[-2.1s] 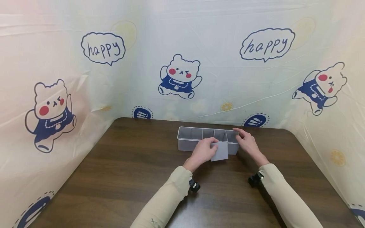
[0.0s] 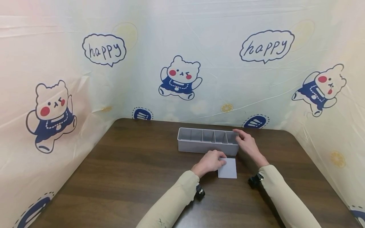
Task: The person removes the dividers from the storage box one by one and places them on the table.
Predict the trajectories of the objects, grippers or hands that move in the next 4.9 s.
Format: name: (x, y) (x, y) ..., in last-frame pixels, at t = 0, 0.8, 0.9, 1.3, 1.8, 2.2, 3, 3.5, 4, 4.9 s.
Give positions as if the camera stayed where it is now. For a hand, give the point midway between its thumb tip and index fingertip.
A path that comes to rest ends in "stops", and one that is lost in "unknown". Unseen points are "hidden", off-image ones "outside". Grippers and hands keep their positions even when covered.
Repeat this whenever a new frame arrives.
gray plastic divider: (227, 168) (228, 173) stops
left hand: (221, 161) (223, 165) (223, 165) (223, 166) (223, 167) (223, 168) (220, 161) (219, 153) (216, 148) (209, 139)

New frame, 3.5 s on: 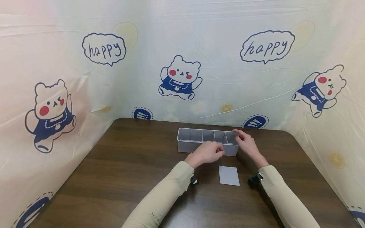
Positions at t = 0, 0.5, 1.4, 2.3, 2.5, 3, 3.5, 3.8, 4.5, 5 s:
left hand: (219, 153) (216, 148) (209, 140) (203, 134) (202, 133) (200, 133) (199, 133) (199, 134) (199, 136) (199, 138)

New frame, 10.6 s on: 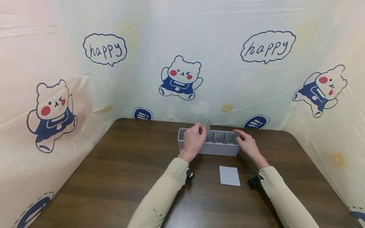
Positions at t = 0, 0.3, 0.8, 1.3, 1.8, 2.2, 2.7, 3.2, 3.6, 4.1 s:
gray plastic divider: (206, 129) (208, 130) (210, 132) (211, 136) (209, 140) (210, 144) (209, 149) (209, 153) (210, 157) (209, 159)
left hand: (199, 128) (200, 128) (202, 127) (202, 130) (201, 133) (202, 137) (202, 142) (202, 147) (203, 150) (203, 152)

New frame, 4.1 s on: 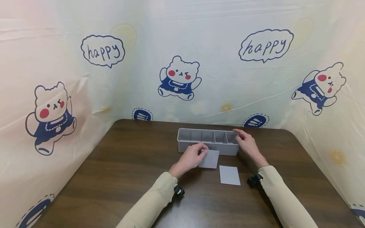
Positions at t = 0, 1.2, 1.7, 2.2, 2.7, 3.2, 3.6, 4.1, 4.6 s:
gray plastic divider: (209, 159) (209, 165) (209, 169) (208, 170) (207, 172) stops
left hand: (202, 152) (202, 158) (201, 161) (200, 162) (199, 164) (199, 165) (199, 165) (198, 164) (201, 159)

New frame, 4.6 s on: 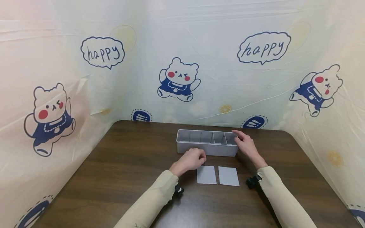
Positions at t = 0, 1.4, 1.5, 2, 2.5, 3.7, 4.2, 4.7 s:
left hand: (200, 160) (205, 142) (206, 141) (208, 138) (209, 135) (210, 134) (210, 135) (210, 138)

